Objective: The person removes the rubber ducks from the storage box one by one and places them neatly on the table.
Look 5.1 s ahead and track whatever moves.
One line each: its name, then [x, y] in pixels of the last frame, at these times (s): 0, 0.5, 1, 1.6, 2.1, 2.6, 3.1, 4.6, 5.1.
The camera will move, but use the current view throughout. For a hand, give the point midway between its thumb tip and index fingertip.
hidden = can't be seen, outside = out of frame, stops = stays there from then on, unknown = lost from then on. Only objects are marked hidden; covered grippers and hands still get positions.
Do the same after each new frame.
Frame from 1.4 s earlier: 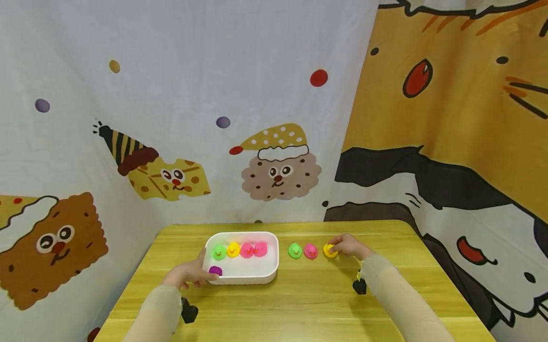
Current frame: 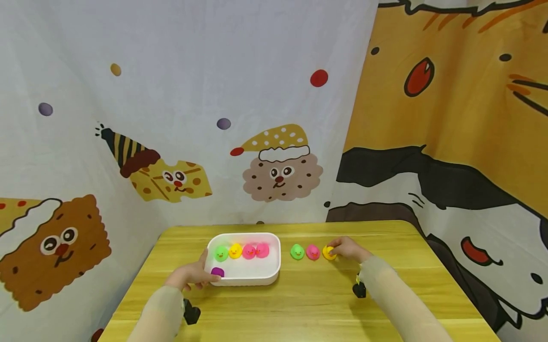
right hand: [331, 252] [331, 247] [316, 237] [286, 235] [257, 245] [241, 254] [228, 263] [214, 275] [215, 277]

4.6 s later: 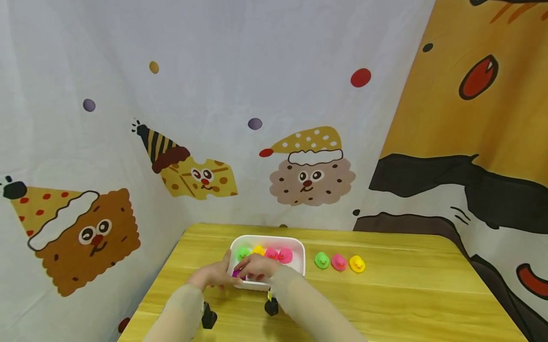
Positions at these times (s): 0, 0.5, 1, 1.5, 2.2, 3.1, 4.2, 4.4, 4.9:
purple rubber duck: [236, 273] [237, 273] [239, 272] [245, 268] [256, 260] [265, 255] [287, 244] [295, 243] [313, 240]
right hand: [237, 277] [237, 279] [239, 277] [244, 269] [255, 261] [264, 256] [286, 244] [296, 243] [313, 238]

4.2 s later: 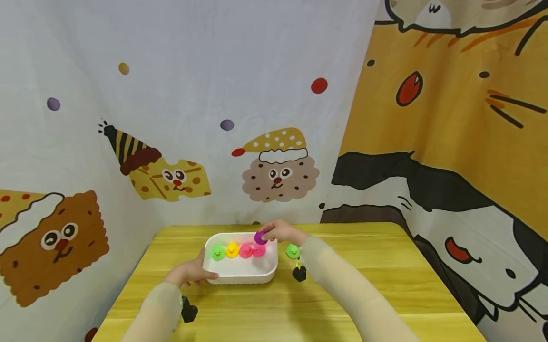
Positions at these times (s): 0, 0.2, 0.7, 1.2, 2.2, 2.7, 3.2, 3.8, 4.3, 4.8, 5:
purple rubber duck: [260, 237] [268, 236] [284, 232] [300, 230] [322, 230] [332, 235] [339, 239] [341, 245] [341, 248] stops
right hand: [260, 237] [269, 235] [284, 230] [302, 229] [324, 229] [334, 233] [341, 238] [343, 243] [343, 247] stops

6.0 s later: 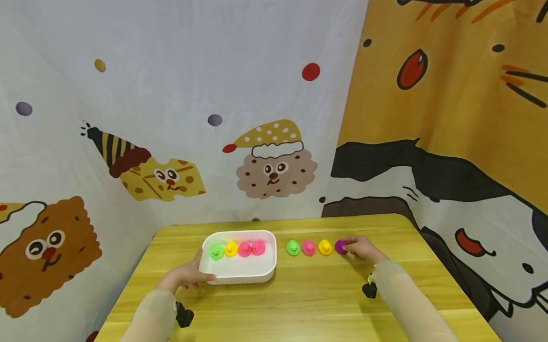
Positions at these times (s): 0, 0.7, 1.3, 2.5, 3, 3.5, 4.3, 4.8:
right hand: [344, 245] [328, 235] [282, 232] [255, 243] stops

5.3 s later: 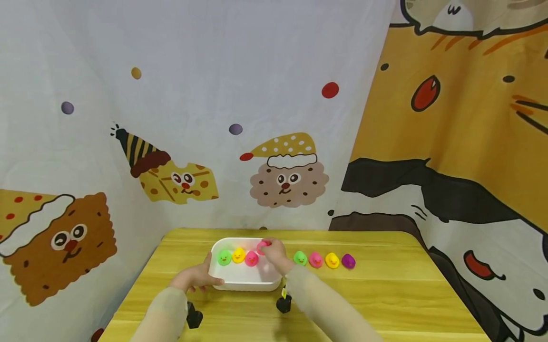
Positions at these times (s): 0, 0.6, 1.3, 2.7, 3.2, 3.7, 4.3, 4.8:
pink rubber duck: [263, 247] [267, 245] [280, 243] [304, 258] [306, 271] [305, 276] [300, 280] [300, 280]
right hand: [262, 245] [266, 243] [280, 241] [305, 256] [307, 269] [306, 274] [301, 277] [301, 279]

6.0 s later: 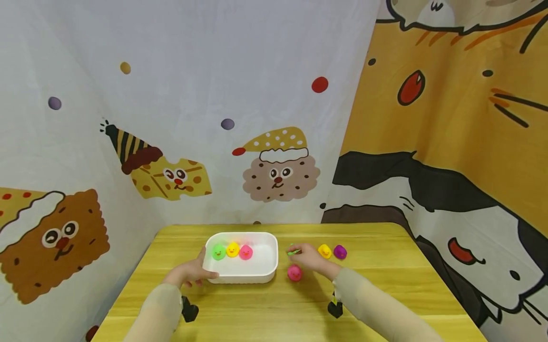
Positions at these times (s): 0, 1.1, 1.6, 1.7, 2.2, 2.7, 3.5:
right hand: [288, 257] [254, 239] [251, 242] [250, 244] [247, 248] stops

